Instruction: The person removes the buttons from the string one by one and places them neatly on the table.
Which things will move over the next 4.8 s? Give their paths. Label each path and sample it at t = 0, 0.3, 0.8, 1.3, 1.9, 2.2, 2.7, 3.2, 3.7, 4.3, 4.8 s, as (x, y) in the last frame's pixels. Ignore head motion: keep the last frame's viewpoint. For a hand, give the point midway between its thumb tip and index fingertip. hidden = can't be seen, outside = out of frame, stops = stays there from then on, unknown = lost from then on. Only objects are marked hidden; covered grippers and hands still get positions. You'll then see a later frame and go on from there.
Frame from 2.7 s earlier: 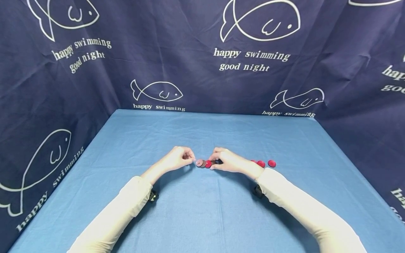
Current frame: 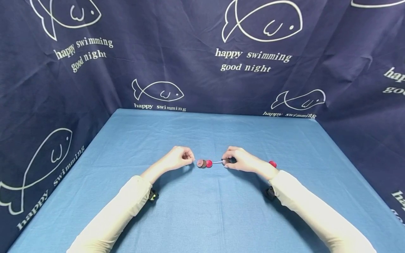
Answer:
brown button: (225, 162) (228, 162) (231, 161) (234, 161) (240, 160) (241, 160) (243, 160) (246, 160) (249, 161) (253, 161) (257, 161)
right hand: (228, 165) (230, 164) (233, 163) (237, 162) (242, 162) (244, 162) (247, 161) (250, 161) (253, 161) (257, 162) (261, 161)

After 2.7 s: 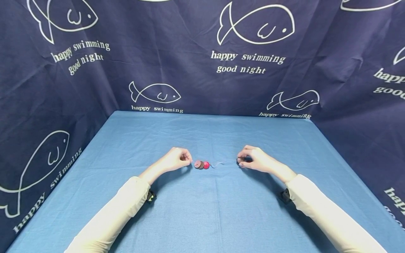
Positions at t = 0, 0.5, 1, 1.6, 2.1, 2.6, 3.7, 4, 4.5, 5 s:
brown button: (239, 160) (242, 160) (245, 161) (249, 161) (253, 161) (256, 162) (264, 162) (266, 161) (273, 160) (275, 162)
right hand: (243, 161) (246, 161) (249, 161) (253, 161) (257, 161) (260, 161) (268, 162) (270, 162) (277, 160) (280, 161)

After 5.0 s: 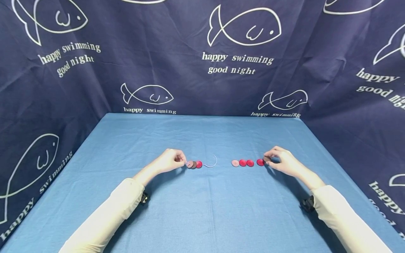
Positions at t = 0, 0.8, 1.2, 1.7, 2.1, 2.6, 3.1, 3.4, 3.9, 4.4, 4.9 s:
right hand: (271, 159) (271, 161) (272, 161) (269, 162) (268, 163) (269, 163) (267, 163) (267, 162) (260, 160) (251, 157) (242, 156)

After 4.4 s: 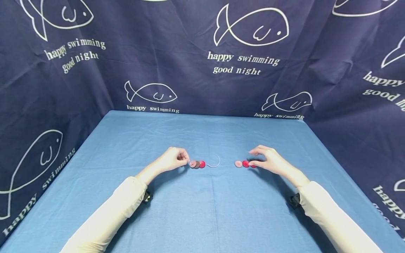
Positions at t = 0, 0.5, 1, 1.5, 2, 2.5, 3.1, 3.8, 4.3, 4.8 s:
thin white string: (213, 167) (213, 166) (213, 167) (213, 167) (213, 167) (211, 166) (190, 164) stops
right hand: (255, 159) (246, 157) (238, 156) (230, 158) (224, 158) (217, 160) (210, 162) (205, 164) (204, 166) (203, 168)

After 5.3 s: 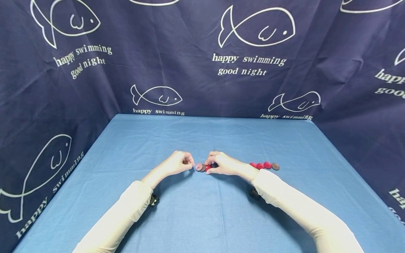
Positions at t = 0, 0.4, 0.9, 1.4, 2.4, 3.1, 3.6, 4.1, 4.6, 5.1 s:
red button: (208, 167) (209, 167) (210, 167) (213, 166) (217, 165) (222, 164) (225, 164) (228, 163) (230, 163) (233, 163)
thin white string: (195, 166) (195, 166) (195, 166) (208, 167) (210, 166) (212, 166) (213, 166) stops
right hand: (209, 170) (210, 170) (212, 169) (214, 169) (220, 168) (224, 167) (227, 167) (230, 166) (232, 166) (234, 166)

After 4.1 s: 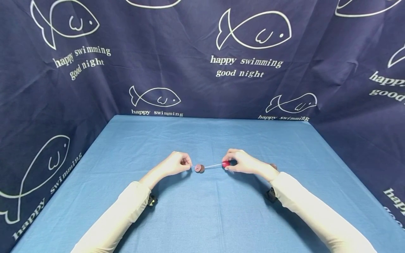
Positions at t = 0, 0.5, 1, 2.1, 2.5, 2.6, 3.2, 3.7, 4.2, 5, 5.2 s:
red button: (226, 164) (228, 164) (230, 164) (234, 165) (236, 165) (236, 165) (239, 165) (241, 165) (242, 165) (245, 165) (247, 165)
thin white string: (213, 166) (213, 166) (214, 167) (215, 166) (215, 167) (215, 167) (216, 167) (216, 167) (217, 167) (213, 177) (214, 177)
right hand: (228, 166) (230, 166) (232, 166) (236, 167) (238, 166) (238, 167) (241, 166) (243, 167) (244, 167) (248, 166) (250, 167)

